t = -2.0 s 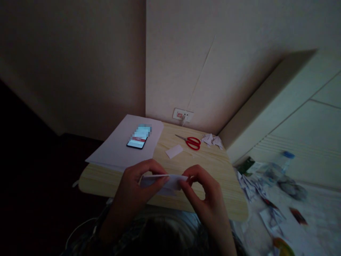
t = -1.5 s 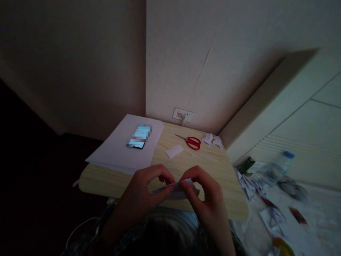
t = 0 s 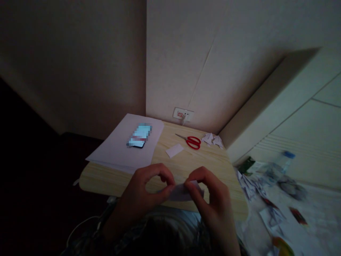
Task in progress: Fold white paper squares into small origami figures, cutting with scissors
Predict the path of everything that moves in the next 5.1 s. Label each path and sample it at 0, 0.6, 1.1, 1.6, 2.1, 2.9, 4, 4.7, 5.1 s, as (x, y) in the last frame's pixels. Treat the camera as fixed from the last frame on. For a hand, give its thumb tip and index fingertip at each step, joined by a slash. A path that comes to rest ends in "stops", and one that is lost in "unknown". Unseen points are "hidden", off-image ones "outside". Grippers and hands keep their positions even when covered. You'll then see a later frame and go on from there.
creased white paper square: (180, 192) (180, 192) (188, 190) (192, 180) (176, 182) (173, 185) (172, 192) (168, 175) (170, 175)
left hand: (172, 184)/(172, 188) (172, 184)/(173, 189) (165, 179)/(167, 184) (174, 188)/(177, 174) (164, 168)/(164, 168) (176, 179)/(168, 156) (176, 179)/(169, 165) (170, 164)/(167, 162) (171, 167)/(170, 162)
right hand: (187, 180)/(189, 189) (187, 181)/(188, 190) (200, 180)/(201, 188) (209, 169)/(208, 177) (184, 176)/(189, 184) (178, 180)/(181, 186) (176, 181)/(180, 189) (173, 167)/(174, 169) (175, 167)/(175, 170)

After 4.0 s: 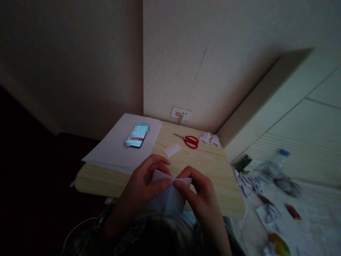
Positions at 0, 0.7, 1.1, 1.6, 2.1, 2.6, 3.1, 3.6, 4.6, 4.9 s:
creased white paper square: (169, 191) (166, 174) (168, 174) (167, 173) (168, 172) (167, 172) (166, 171) (164, 168) (167, 169) (170, 169)
left hand: (173, 178)/(167, 165) (168, 163)/(165, 161) (169, 166)/(168, 162) (167, 165)/(166, 159) (168, 168)/(166, 155) (166, 168)/(165, 156) (165, 167)/(163, 155) stops
right hand: (173, 180)/(177, 188) (171, 166)/(172, 168) (172, 166)/(173, 170) (172, 167)/(171, 172) (174, 167)/(172, 171) (173, 167)/(174, 165) (172, 167)/(176, 162) (166, 171)/(169, 163) (175, 168)/(175, 164) (181, 167)/(186, 161)

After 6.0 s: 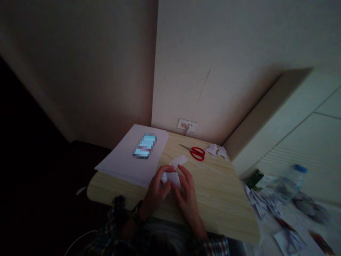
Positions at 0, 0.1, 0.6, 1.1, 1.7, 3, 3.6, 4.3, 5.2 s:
creased white paper square: (172, 179) (169, 177) (170, 181) (174, 177) (175, 181) (177, 177) (176, 175) (176, 175) (178, 174)
left hand: (168, 182)/(171, 170) (167, 182)/(172, 171) (170, 175)/(169, 164) (174, 178)/(174, 168) (177, 183)/(174, 164) (176, 182)/(171, 163) (175, 178)/(168, 162) (173, 181)/(172, 169) (171, 184)/(173, 164)
right hand: (173, 184)/(171, 174) (175, 183)/(171, 176) (179, 182)/(172, 179) (181, 181)/(177, 178) (184, 182)/(181, 179) (181, 180)/(181, 181) (178, 179)/(177, 179) (182, 183)/(185, 175) (187, 179)/(185, 177)

